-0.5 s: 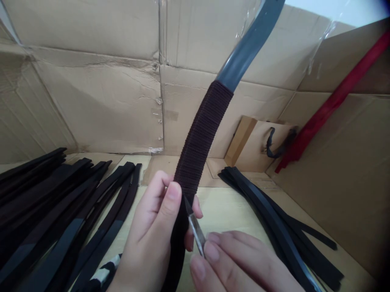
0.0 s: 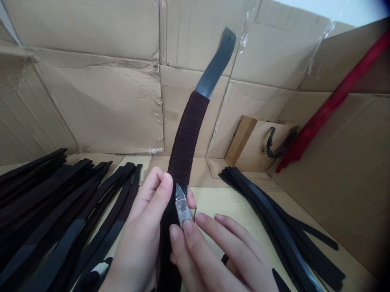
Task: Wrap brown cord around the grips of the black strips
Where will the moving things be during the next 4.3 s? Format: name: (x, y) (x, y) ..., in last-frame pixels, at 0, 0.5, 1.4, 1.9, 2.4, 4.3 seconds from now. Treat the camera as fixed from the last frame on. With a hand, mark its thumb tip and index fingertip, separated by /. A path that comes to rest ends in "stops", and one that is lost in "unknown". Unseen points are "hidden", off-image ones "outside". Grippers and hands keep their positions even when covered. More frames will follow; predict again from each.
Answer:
black strip with brown cord-wrapped grip: (184, 150) (185, 149) (189, 156) (189, 154) (190, 156) (201, 177)
tape-wrapped metal blade: (184, 217) (182, 201) (183, 199) (185, 207) (186, 212) (247, 168)
left hand: (177, 172)/(182, 192) (172, 183)/(185, 188) (178, 187)/(192, 185) (174, 180)/(195, 194) (174, 183)/(197, 196) (178, 186)/(192, 170)
right hand: (179, 232)/(179, 236) (180, 230)/(173, 217) (178, 220)/(172, 211) (179, 231)/(179, 220) (184, 241)/(177, 227) (266, 206)/(239, 175)

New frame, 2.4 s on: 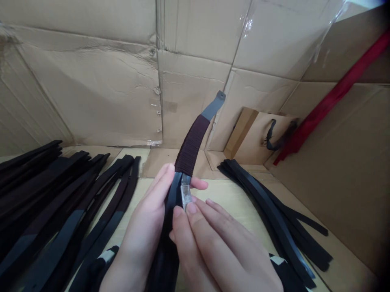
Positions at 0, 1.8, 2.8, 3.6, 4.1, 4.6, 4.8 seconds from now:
black strip with brown cord-wrapped grip: (191, 144) (203, 165) (190, 197) (208, 238) (211, 239) (212, 245) (209, 239)
tape-wrapped metal blade: (187, 201) (253, 154) (238, 165) (278, 179) (283, 180) (261, 185) (254, 182)
left hand: (174, 172)/(199, 185) (179, 175)/(193, 159) (173, 170)/(201, 163) (201, 195)/(237, 227) (206, 198)/(240, 230) (210, 204)/(239, 235) (207, 199)/(237, 228)
right hand: (185, 229)/(178, 216) (273, 193)/(245, 162) (257, 162)/(227, 156) (301, 161)/(284, 171) (306, 162)/(291, 174) (270, 163)/(260, 180) (257, 162)/(250, 175)

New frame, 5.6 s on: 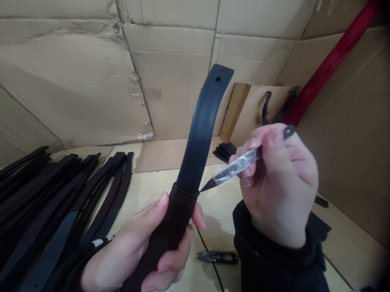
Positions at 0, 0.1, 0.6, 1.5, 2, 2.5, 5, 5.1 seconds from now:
black strip with brown cord-wrapped grip: (168, 237) (167, 238) (165, 240) (170, 242) (170, 241) (171, 240) (153, 244) (155, 246)
tape-wrapped metal blade: (246, 161) (249, 162) (244, 165) (234, 164) (231, 164) (226, 164) (266, 176) (259, 172)
left hand: (169, 192)/(205, 229) (169, 194)/(205, 231) (171, 193)/(206, 235) (174, 195)/(207, 227) (172, 195)/(206, 226) (174, 192)/(208, 222) (160, 193)/(196, 225) (162, 194)/(197, 226)
right hand: (269, 126)/(255, 147) (276, 127)/(258, 147) (272, 132)/(255, 153) (248, 131)/(241, 152) (245, 130)/(236, 152) (238, 129)/(231, 151) unknown

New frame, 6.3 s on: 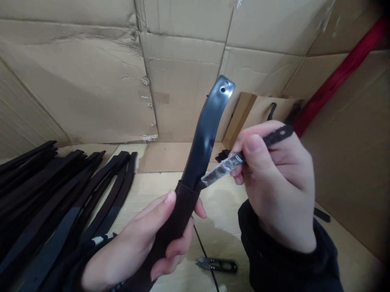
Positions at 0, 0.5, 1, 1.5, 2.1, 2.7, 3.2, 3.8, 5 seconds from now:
black strip with brown cord-wrapped grip: (170, 233) (157, 227) (138, 228) (135, 239) (135, 237) (120, 237) (112, 245) (89, 241) hidden
tape-wrapped metal blade: (241, 157) (235, 157) (215, 151) (185, 139) (190, 133) (180, 131) (160, 146) (276, 93) hidden
left hand: (175, 189)/(204, 214) (166, 184)/(196, 213) (144, 177)/(179, 210) (145, 183)/(182, 217) (145, 182)/(182, 216) (134, 180)/(171, 220) (124, 188)/(166, 234) (117, 178)/(135, 225) (120, 184)/(130, 290)
right hand: (245, 137)/(237, 148) (233, 132)/(229, 143) (225, 124)/(222, 138) (173, 111)/(185, 128) (183, 94)/(187, 125) (179, 86)/(180, 125) (149, 102)/(161, 152) unknown

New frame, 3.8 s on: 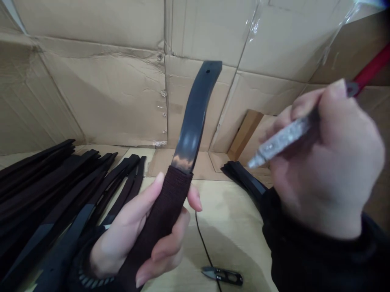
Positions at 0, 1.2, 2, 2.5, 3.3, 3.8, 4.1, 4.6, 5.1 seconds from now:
black strip with brown cord-wrapped grip: (160, 221) (164, 253) (189, 197) (189, 199) (214, 189) (236, 180) (238, 183) (235, 194) (242, 210)
tape-wrapped metal blade: (299, 128) (218, 191) (233, 178) (234, 181) (256, 180) (264, 182) (269, 182) (258, 208) hidden
left hand: (164, 177)/(200, 209) (170, 181)/(198, 254) (198, 196)/(202, 198) (197, 200)/(198, 205) (199, 203)/(213, 195) (203, 206)/(215, 208) (209, 209)/(217, 201) (206, 213)/(216, 202) (218, 230)/(202, 229)
right hand: (344, 73)/(310, 113) (191, 204)/(170, 211) (206, 166)/(204, 169) (209, 173)/(200, 173) (253, 151)/(233, 161) (293, 134)/(264, 156) (305, 136)/(268, 160) (285, 167)/(249, 156) (259, 214)/(253, 192)

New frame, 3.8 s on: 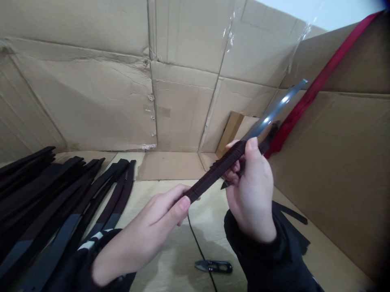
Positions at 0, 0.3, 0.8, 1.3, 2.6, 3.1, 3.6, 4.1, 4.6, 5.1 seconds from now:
black strip with brown cord-wrapped grip: (213, 174) (214, 177) (212, 186) (217, 199) (211, 201) (208, 200) (191, 187) outside hidden hidden
tape-wrapped metal blade: (235, 174) (238, 174) (228, 195) hidden hidden (260, 204) (254, 202) (255, 223) (256, 236) (256, 244)
left hand: (187, 199)/(199, 201) (192, 201)/(200, 195) (190, 206)/(200, 196) (200, 219)/(188, 220) (198, 215)/(171, 206) (188, 209)/(167, 185) (166, 212)/(156, 189) outside unknown
right hand: (251, 134)/(234, 153) (257, 135)/(237, 156) (244, 160)/(222, 153) (226, 198)/(222, 182) (278, 200)/(243, 166) (270, 191)/(242, 168) (267, 181)/(240, 174) (246, 226)/(241, 215) (244, 229)/(242, 226) (265, 223)/(274, 223)

